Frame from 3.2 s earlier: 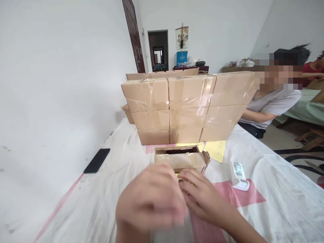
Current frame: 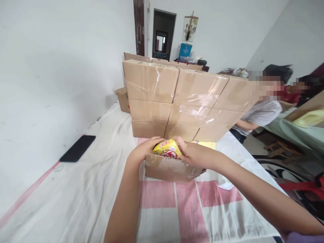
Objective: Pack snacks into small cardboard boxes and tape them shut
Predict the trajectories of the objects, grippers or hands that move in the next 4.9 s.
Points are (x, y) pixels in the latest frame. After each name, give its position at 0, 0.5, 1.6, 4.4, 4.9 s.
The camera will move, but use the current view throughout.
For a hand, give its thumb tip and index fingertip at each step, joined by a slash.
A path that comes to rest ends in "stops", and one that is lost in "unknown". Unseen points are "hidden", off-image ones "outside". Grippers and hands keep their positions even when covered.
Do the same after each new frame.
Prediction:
small brown cardboard box: (172, 165) (167, 167) (165, 170) (174, 172) (171, 168)
yellow snack box: (168, 149) (164, 153) (166, 159) (165, 162) (165, 162)
right hand: (177, 155)/(171, 143) (175, 158)/(168, 148) (174, 163)/(163, 156) (205, 174)/(192, 165) (194, 167)/(189, 158)

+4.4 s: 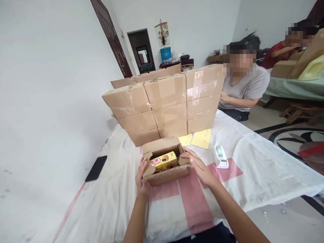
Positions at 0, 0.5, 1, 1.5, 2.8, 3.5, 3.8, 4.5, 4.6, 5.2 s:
right hand: (189, 158)/(180, 154) (181, 155)/(178, 149) (181, 155)/(177, 141) (182, 154)/(179, 140) (181, 153)/(177, 150) (182, 154)/(177, 150) (185, 155)/(178, 147) (241, 149)/(236, 148) (240, 151)/(235, 153) (232, 145)/(226, 147)

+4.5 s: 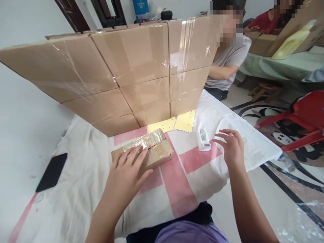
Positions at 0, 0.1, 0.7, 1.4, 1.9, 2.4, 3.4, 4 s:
left hand: (148, 166)/(148, 150) (164, 166)/(166, 151) (206, 153)/(203, 142) (204, 151)/(204, 143) (206, 148)/(202, 145) (203, 149)/(203, 145) stops
right hand: (228, 132)/(222, 132) (226, 134)/(220, 136) (218, 129)/(212, 130) (218, 125)/(210, 127) (223, 122)/(216, 122) (217, 132)/(212, 133) (217, 148)/(216, 150) (213, 153)/(209, 154)

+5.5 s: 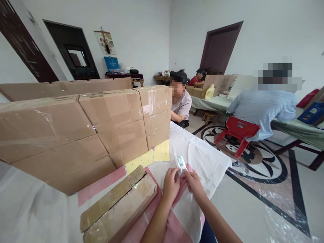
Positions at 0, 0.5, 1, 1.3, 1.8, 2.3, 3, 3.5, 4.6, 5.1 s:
small brown cardboard box: (122, 208) (122, 208) (122, 208) (122, 208) (122, 208) (122, 208) (122, 208) (122, 208) (121, 207) (125, 202)
strip of clear tape: hidden hidden hidden hidden hidden (184, 180) (185, 180) (183, 179) (108, 213) (123, 193)
left hand: (176, 177)/(181, 169) (176, 177)/(181, 170) (176, 176)/(180, 170) (177, 176)/(180, 170) (178, 175)/(179, 169) (184, 177)/(186, 180) (184, 179)/(184, 184) (183, 176)/(183, 181) (108, 219)/(108, 221) (121, 194)/(121, 192)

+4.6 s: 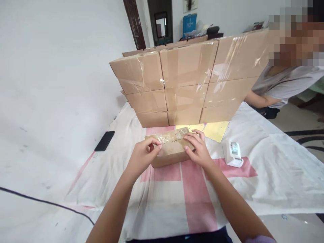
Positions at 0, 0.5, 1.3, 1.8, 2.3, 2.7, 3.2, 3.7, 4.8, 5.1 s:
strip of clear tape: (161, 144) (172, 140) (171, 139) (172, 142) stops
left hand: (161, 146)/(160, 148) (171, 139)/(171, 139) (172, 140)/(168, 137) (173, 145)/(169, 137) (172, 146)/(169, 136) (171, 143)/(167, 130) (175, 142)/(169, 138) (176, 146)/(170, 141) (173, 146)/(170, 140) (173, 147)/(170, 139)

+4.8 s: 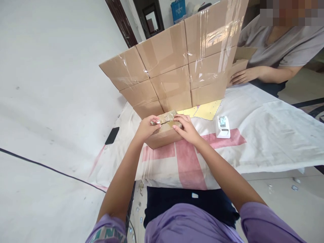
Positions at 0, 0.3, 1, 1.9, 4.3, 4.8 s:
small brown cardboard box: (164, 130) (164, 130) (164, 129) (161, 132) (235, 86) (212, 90)
right hand: (173, 126)/(172, 121) (173, 126)/(171, 121) (174, 126)/(172, 121) (173, 131)/(172, 117) (238, 92)/(263, 73) (213, 96)/(221, 80)

